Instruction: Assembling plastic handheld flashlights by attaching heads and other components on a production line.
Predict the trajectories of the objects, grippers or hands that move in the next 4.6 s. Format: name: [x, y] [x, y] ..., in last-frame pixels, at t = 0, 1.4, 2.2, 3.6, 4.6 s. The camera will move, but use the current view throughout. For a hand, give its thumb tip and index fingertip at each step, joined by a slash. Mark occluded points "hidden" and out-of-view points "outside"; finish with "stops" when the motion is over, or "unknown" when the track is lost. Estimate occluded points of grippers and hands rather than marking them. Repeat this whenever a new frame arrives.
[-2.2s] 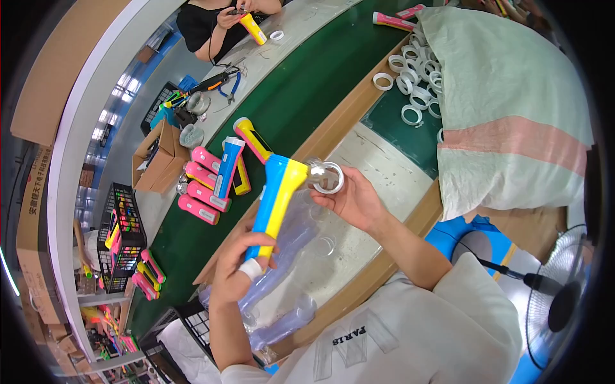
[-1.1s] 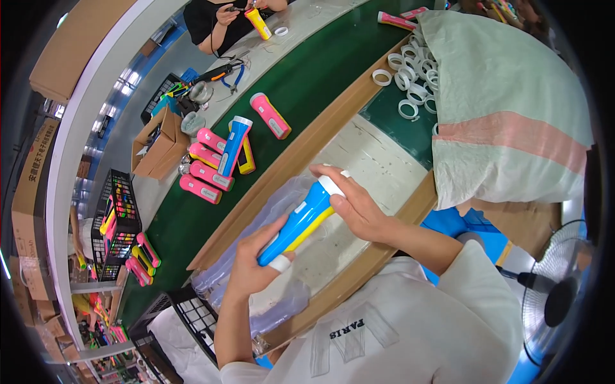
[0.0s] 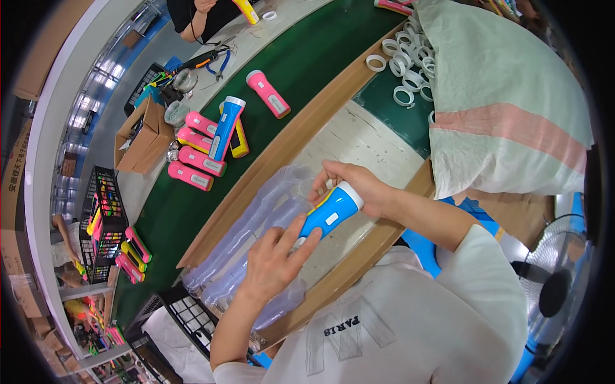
blue and yellow flashlight: [327, 214] [318, 218] [329, 210] [312, 268] [194, 174]
white plastic head ring: [351, 194] [345, 198] [346, 191] [351, 205] [163, 187]
white plastic head ring: [404, 96] [404, 96] [404, 96] [404, 96] [385, 104]
left hand: [293, 255]/[312, 230] [294, 261]/[307, 234] [304, 248]/[319, 225] [321, 298]/[347, 262] [273, 173]/[272, 157]
right hand: [325, 167]/[311, 187] [328, 172]/[311, 194] [328, 165]/[319, 187] [355, 206]/[344, 206] [383, 113]/[388, 110]

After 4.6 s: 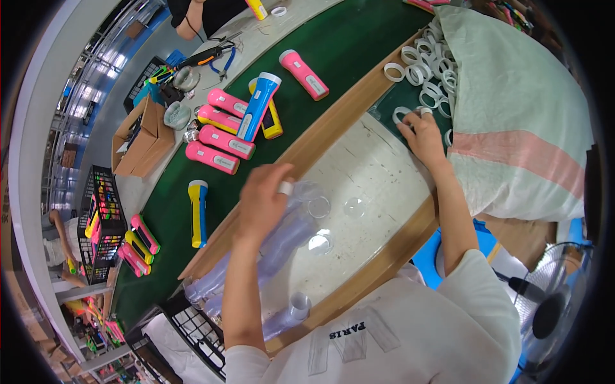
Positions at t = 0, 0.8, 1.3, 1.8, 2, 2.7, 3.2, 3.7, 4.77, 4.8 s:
pink flashlight with white rim: [304, 75] [304, 75] [308, 67] [264, 106] stops
blue and pink flashlight: [258, 107] [258, 107] [258, 107] [251, 110] [284, 95] [326, 97] stops
pink and green flashlight: [227, 102] [227, 102] [227, 102] [227, 102] [227, 102] [228, 121] [268, 237] [282, 288] [333, 254] [331, 252]
white plastic head ring: [403, 116] [350, 168] [351, 155] [349, 158] [347, 162] [343, 165] [335, 191] [334, 223] hidden hidden
clear plastic lens: hidden [345, 172] [347, 163] [347, 162] [346, 165] [341, 168] [332, 185] [331, 212] hidden hidden
left hand: [282, 189]/[280, 172] [345, 185]/[339, 164] [324, 99]/[321, 82] [252, 130]/[241, 124] [275, 116]/[265, 107] [243, 149]/[240, 142] [247, 284]/[252, 266] [262, 317]/[271, 295] [306, 273]/[318, 252] [303, 271]/[313, 249]
right hand: [399, 126]/[405, 123] [344, 191]/[345, 150] [347, 184]/[344, 146] [347, 185]/[342, 149] [348, 186]/[342, 152] [341, 191]/[341, 152] [332, 208]/[330, 166] [337, 231]/[330, 201] [335, 186]/[322, 211] [336, 184]/[322, 209]

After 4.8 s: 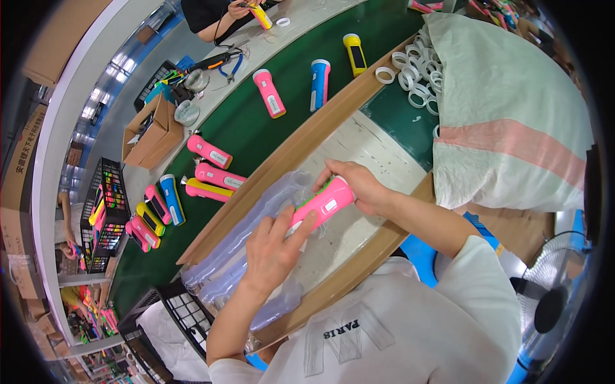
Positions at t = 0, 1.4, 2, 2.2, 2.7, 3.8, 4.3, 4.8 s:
pink and green flashlight: [322, 205] [288, 232] [310, 214] [310, 222] [320, 217] [267, 119] [264, 103] [264, 103]
white plastic head ring: hidden hidden [307, 174] [305, 176] [319, 173] [268, 91] [263, 79] [263, 79]
white plastic head ring: [384, 75] [384, 75] [384, 75] [384, 75] [384, 75] [384, 75] [375, 86] [304, 169]
clear plastic lens: hidden hidden hidden hidden hidden [309, 190] [309, 192] [302, 167]
left hand: [299, 241]/[307, 216] [298, 277]/[301, 235] [314, 241]/[314, 224] [310, 240]/[322, 228] [333, 245]/[336, 233] [282, 151]/[264, 129] [300, 192]/[303, 182] [282, 157]/[281, 146]
right hand: [328, 158]/[316, 182] [330, 199]/[323, 201] [318, 171]/[307, 167] [312, 176]/[306, 173] [330, 183]/[328, 178] [378, 90]/[388, 79] [378, 99]/[381, 97] [310, 189]/[305, 150]

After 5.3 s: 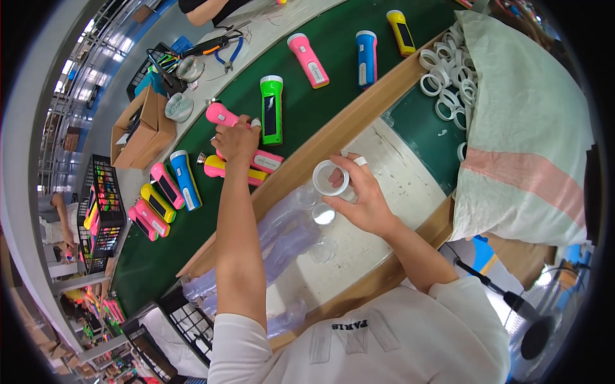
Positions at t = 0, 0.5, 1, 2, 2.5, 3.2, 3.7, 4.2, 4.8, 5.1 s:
pink and yellow flashlight: [229, 119] [250, 199] [299, 274] [320, 274] [324, 357] [333, 277] [332, 319] [341, 260] [323, 291] [338, 330]
white plastic head ring: [331, 178] [329, 192] [317, 220] [348, 310] [367, 372] [366, 258] [375, 318] [351, 292] [324, 262] [341, 299]
clear plastic lens: [331, 178] [329, 192] [318, 221] hidden hidden hidden hidden hidden hidden hidden
left hand: [252, 126]/[244, 122] [245, 234]/[244, 196] [269, 295]/[281, 272] [308, 292]/[319, 282] [311, 344]/[313, 318] [316, 296]/[318, 279] [317, 317]/[318, 296] [327, 283]/[334, 268] [334, 301]/[331, 280] [343, 344]/[355, 314]
right hand: [328, 202]/[328, 160] [325, 208]/[328, 165] [320, 235]/[315, 197] [333, 226]/[312, 228] [359, 335]/[332, 315] [353, 212]/[324, 229] [363, 291]/[340, 279] [345, 209]/[335, 231] [326, 255]/[317, 238] [361, 288]/[349, 278]

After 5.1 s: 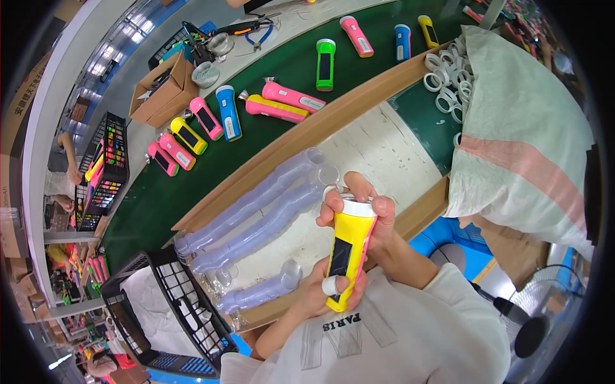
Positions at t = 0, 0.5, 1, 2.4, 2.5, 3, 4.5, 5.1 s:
pink and yellow flashlight: [350, 252] [329, 209] [255, 153] [243, 128] stops
pink and yellow flashlight: [276, 109] [276, 109] [276, 109] [276, 109] [289, 102] [254, 99] [266, 183] [275, 199]
white plastic head ring: [358, 206] [337, 164] [262, 125] [250, 99] stops
white plastic head ring: hidden hidden hidden [341, 146] [338, 148] [343, 147] [327, 168] [330, 175]
clear plastic lens: hidden hidden hidden [342, 144] [339, 147] [344, 145] [328, 167] [331, 174]
left hand: [351, 278]/[361, 255] [313, 229]/[335, 228] [262, 177]/[248, 165] [302, 121]/[300, 112] [294, 105]/[292, 97] [271, 116]/[261, 107] [250, 215]/[250, 179] [262, 234]/[263, 199]
right hand: [376, 199]/[363, 199] [351, 165]/[331, 170] [413, 103]/[423, 96] [338, 164]/[345, 129] [338, 166]/[341, 130] [340, 166]/[344, 128] [331, 194]/[329, 148] [331, 198]/[331, 163]

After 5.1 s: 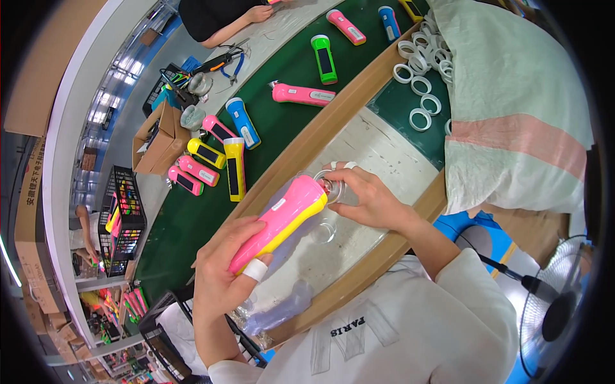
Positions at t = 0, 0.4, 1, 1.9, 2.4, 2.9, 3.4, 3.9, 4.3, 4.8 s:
pink and yellow flashlight: [279, 223] [310, 270] [316, 294] [326, 230] [318, 180] [283, 115] stops
pink and green flashlight: [304, 95] [304, 95] [304, 95] [304, 95] [304, 95] [304, 95] [304, 95] [310, 67] [293, 103] [278, 228]
white plastic head ring: [330, 186] [355, 268] [343, 232] [331, 198] [327, 149] [288, 85] stops
white plastic head ring: [420, 119] [420, 119] [420, 119] [420, 119] [420, 119] [404, 127] [352, 145] [350, 142] [349, 141] [326, 172]
clear plastic lens: hidden hidden hidden hidden hidden hidden [352, 143] [351, 140] [350, 140] [326, 173]
left hand: [271, 257]/[265, 226] [297, 295]/[301, 260] [310, 304]/[312, 268] [331, 253]/[314, 223] [320, 203]/[303, 171] [337, 211]/[348, 192] [348, 145]/[332, 115] [327, 68]/[323, 67] [268, 137]/[269, 127] [253, 256]/[267, 250]
right hand: [335, 209]/[326, 175] [342, 294]/[316, 255] [348, 277]/[329, 257] [337, 178]/[319, 186] [340, 149]/[344, 134] [397, 136]/[402, 132] [350, 165]/[353, 120] [350, 162]/[347, 118] [347, 161]/[350, 119] [325, 196]/[321, 152]

